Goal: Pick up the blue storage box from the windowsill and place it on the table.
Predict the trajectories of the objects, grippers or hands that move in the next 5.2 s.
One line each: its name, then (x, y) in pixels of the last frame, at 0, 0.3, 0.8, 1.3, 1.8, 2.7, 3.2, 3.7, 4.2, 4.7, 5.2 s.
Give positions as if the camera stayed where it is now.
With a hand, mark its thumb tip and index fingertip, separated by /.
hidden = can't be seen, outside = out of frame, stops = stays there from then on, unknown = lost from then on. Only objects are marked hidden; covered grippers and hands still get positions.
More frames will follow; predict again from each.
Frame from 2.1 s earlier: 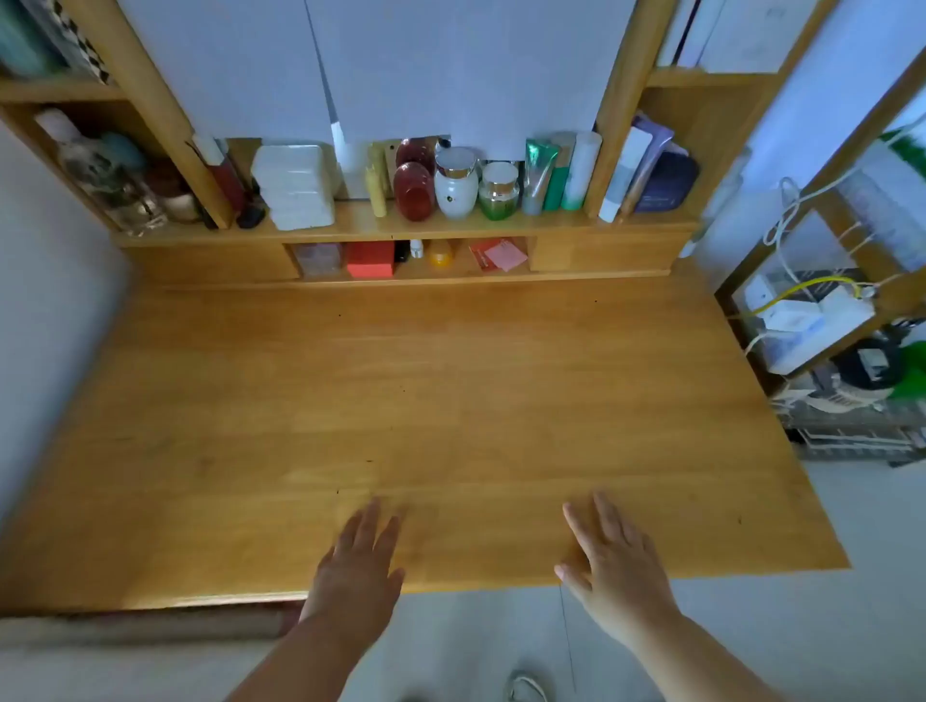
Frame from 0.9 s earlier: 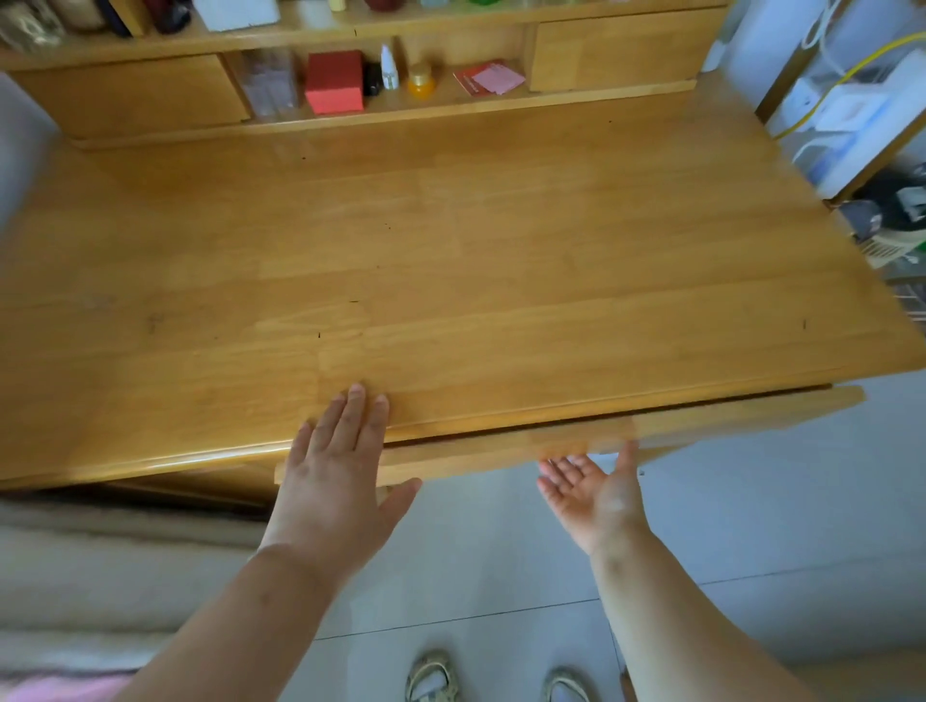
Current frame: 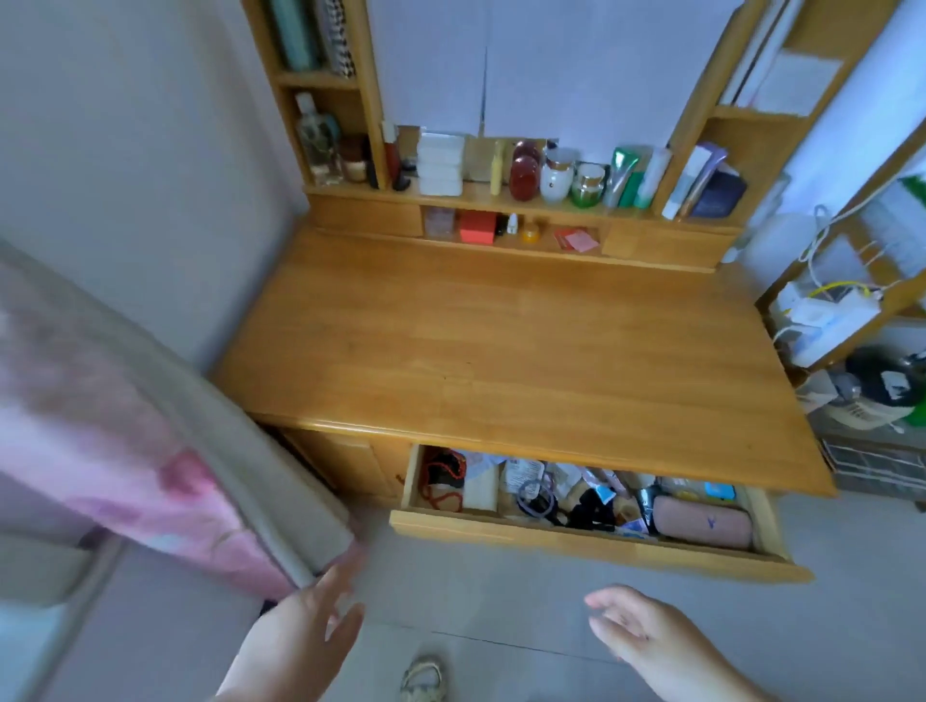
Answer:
blue divided storage box: hidden hidden hidden hidden hidden hidden hidden hidden hidden outside (729, 521)
left hand: (360, 606)/(368, 550) outside unknown
right hand: (588, 620)/(584, 612) (425, 662)/(411, 645) outside unknown

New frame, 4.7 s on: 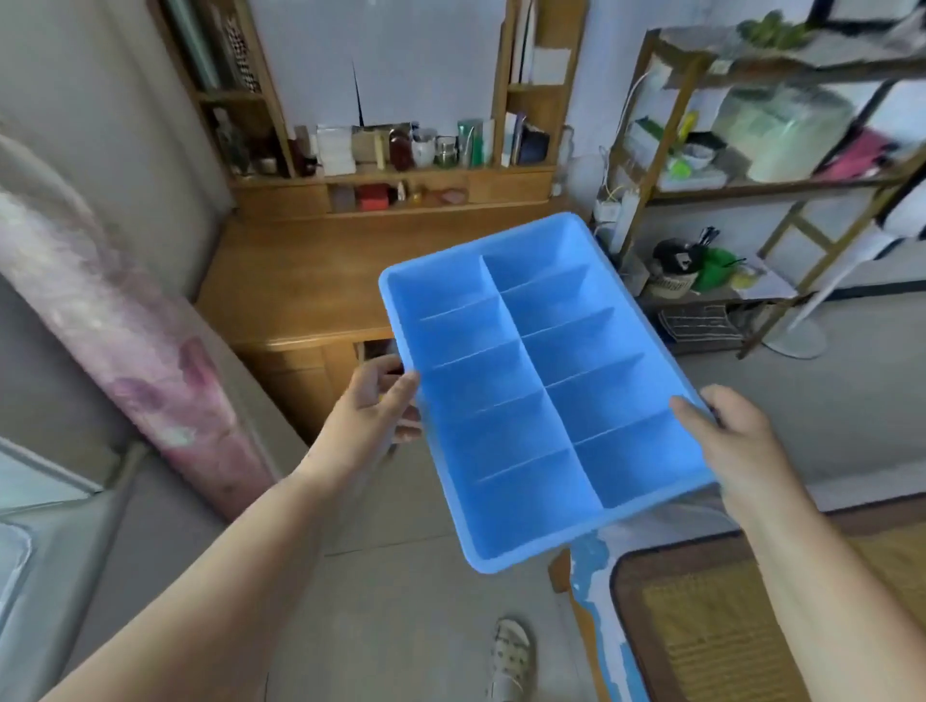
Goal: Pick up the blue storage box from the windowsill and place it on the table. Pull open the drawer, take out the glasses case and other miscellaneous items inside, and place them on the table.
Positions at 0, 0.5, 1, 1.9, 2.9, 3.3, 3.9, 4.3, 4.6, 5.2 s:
wooden drawer: (373, 359) (373, 359) (373, 359) (373, 359) (488, 355) (489, 339) (495, 327) (506, 352) (513, 371) (519, 384)
blue divided storage box: (543, 384) (526, 267) (485, 226) (524, 246) stops
left hand: (413, 368)/(412, 364) (396, 261)/(390, 263) (391, 250)/(389, 240) (466, 266)/(466, 264) (416, 377)/(414, 389) (413, 349)/(418, 363) (466, 329)/(450, 352) (480, 370)/(464, 381) (481, 419)/(469, 410) (491, 433)/(485, 433)
right hand: (671, 399)/(697, 429) (613, 194)/(632, 200) (558, 239)/(555, 234) (584, 252)/(580, 247) (605, 354)/(605, 362) (589, 325)/(590, 332) (614, 351)/(598, 331) (624, 378)/(612, 362) (622, 391)/(613, 386) (615, 405)/(612, 402)

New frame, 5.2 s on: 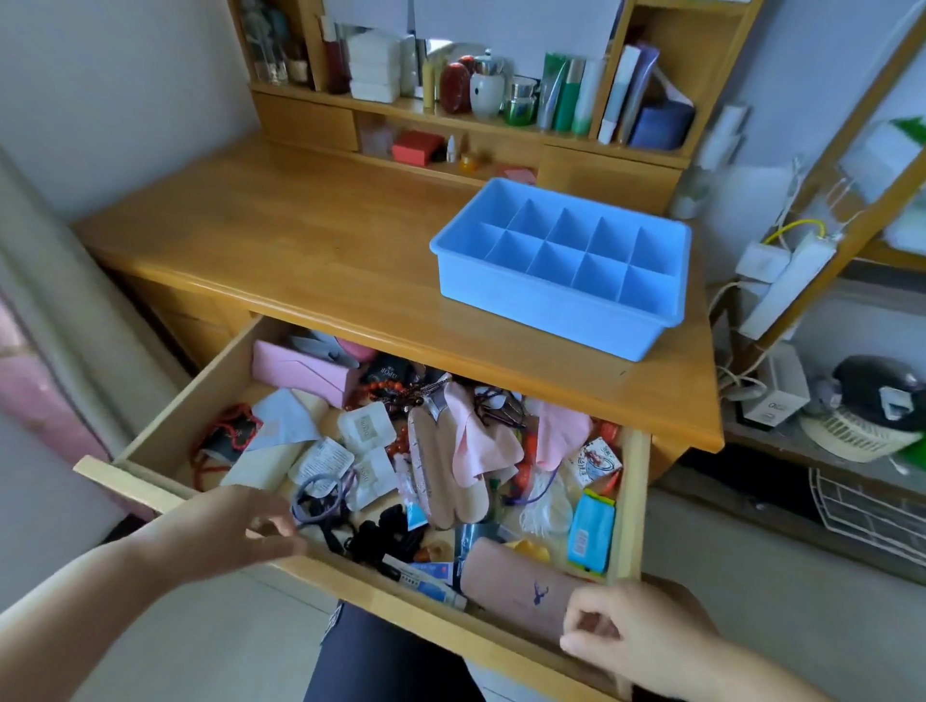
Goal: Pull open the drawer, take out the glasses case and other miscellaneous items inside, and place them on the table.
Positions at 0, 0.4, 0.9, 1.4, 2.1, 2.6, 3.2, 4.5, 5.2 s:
pale pink glasses case with deer logo: (528, 591) (507, 588) (528, 506) (300, 309) (283, 242) stops
open beige glasses case: (444, 466) (444, 466) (444, 466) (444, 466) (444, 466) (430, 462) (374, 433) (325, 258) (325, 255)
bunch of pink, blue and yellow cloths: (480, 439) (480, 439) (480, 439) (480, 439) (461, 413) (492, 430) (449, 442) hidden (477, 432)
left hand: (295, 550)/(288, 543) (437, 489)/(436, 490) (507, 510)/(471, 467) (311, 348)/(280, 325) (355, 338)/(345, 338) (403, 475)/(400, 482) (313, 452)/(328, 427) (284, 277)/(299, 232) (503, 462)/(503, 450)
right hand: (551, 645)/(561, 626) (517, 626)/(534, 572) (525, 509)/(535, 484) (485, 378)/(479, 359) (494, 454)/(482, 446) (532, 437)/(522, 444) (446, 466)/(461, 439) (465, 441)/(483, 450) (482, 443)/(477, 421)

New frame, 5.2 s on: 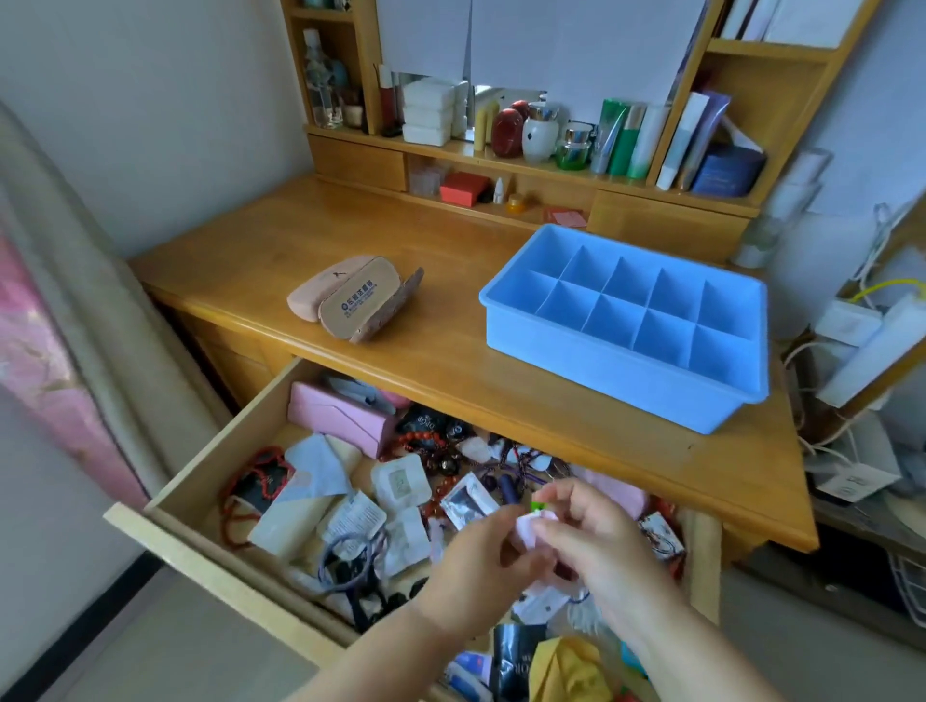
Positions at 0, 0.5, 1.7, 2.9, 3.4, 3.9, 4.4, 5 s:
wooden drawer: (427, 536) (427, 536) (427, 536) (427, 536) (427, 536) (427, 536) (427, 536) (447, 550)
bunch of pink, blue and yellow cloths: (535, 530) (400, 576) (474, 535) (483, 540) (503, 526) (643, 559) (574, 582) outside
left hand: (556, 550)/(555, 537) (367, 557)/(403, 539) (359, 492)/(370, 468) (370, 409)/(369, 409) (439, 500)/(456, 476) (550, 648)/(557, 626) (569, 590)/(555, 603) (334, 698)/(352, 614)
right hand: (531, 525)/(528, 502) (628, 570)/(606, 537) (473, 517)/(466, 513) (484, 525)/(476, 498) (508, 487)/(486, 492) (639, 549)/(644, 525) (584, 552)/(561, 543) outside

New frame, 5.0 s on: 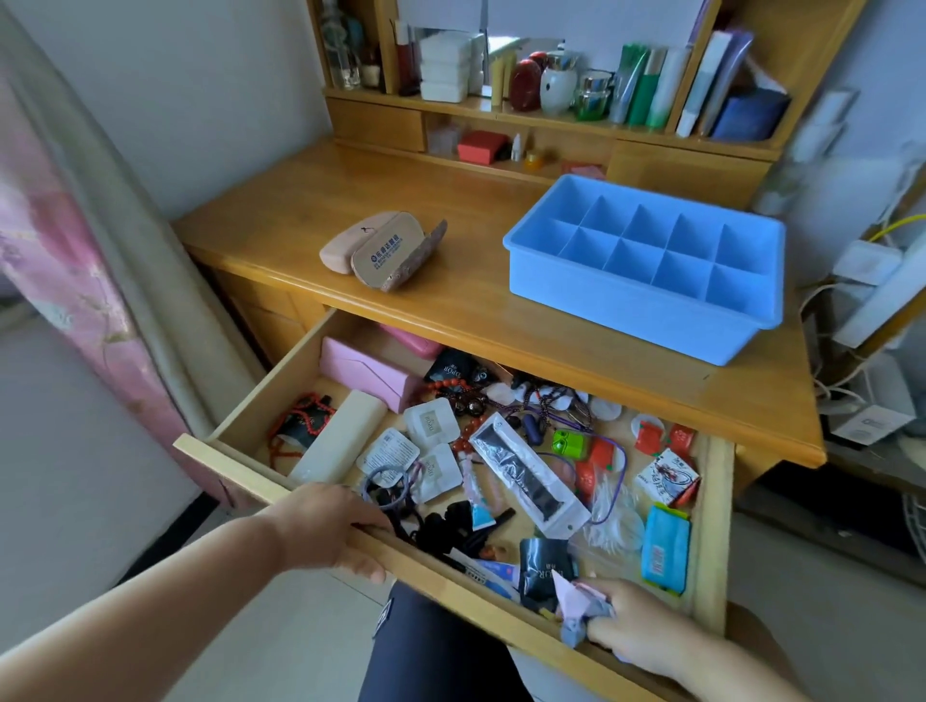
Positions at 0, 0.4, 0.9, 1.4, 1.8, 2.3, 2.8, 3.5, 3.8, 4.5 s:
wooden drawer: (477, 478) (467, 498) (448, 489) stops
bunch of pink, blue and yellow cloths: (579, 608) (572, 660) (585, 525) (546, 513) (608, 506) (554, 494) (607, 500) (531, 368) (458, 239) (465, 272)
left hand: (389, 582)/(396, 527) (364, 634)/(377, 565) (378, 566)/(371, 550) (544, 426)/(556, 417) (526, 439)/(537, 437) (480, 463)/(487, 463) (520, 385)/(519, 395) (526, 409)/(548, 353) (446, 267)/(453, 240) (444, 476)/(463, 463)
right hand: (576, 619)/(543, 597) (555, 677)/(532, 655) (576, 507)/(565, 492) (545, 518)/(523, 468) (600, 494)/(613, 506) (551, 496)/(542, 472) (589, 481)/(584, 487) (545, 338)/(501, 355) (541, 336)/(520, 338) (616, 445)/(630, 409)

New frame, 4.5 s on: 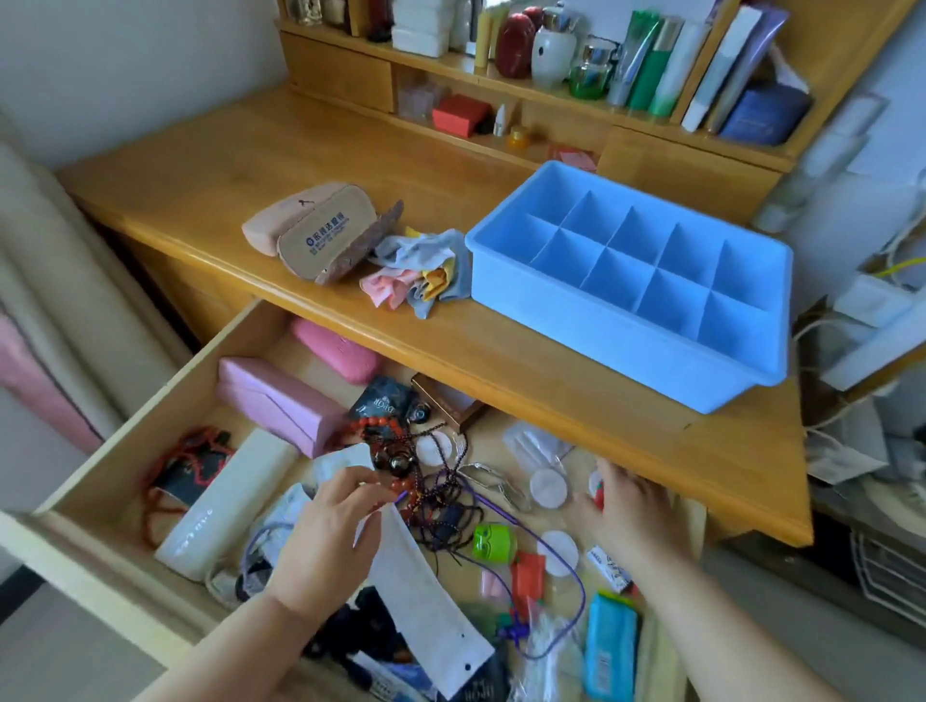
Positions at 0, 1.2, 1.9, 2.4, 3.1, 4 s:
small brown box with window lid: (449, 401) (449, 401) (368, 422) (420, 219) (434, 243) (434, 243)
bright pink oval glasses case: (336, 349) (336, 349) (336, 349) (336, 349) (336, 349) (303, 371)
left hand: (372, 517)/(396, 504) (412, 491)/(403, 443) (374, 476)/(364, 397) (443, 242)/(404, 200) (348, 381)/(343, 335) (280, 392)/(263, 328)
right hand: (577, 487)/(597, 444) (455, 496)/(453, 450) (475, 475)/(468, 469) (484, 449)/(472, 441) (415, 456)/(405, 432) (318, 393)/(316, 349)

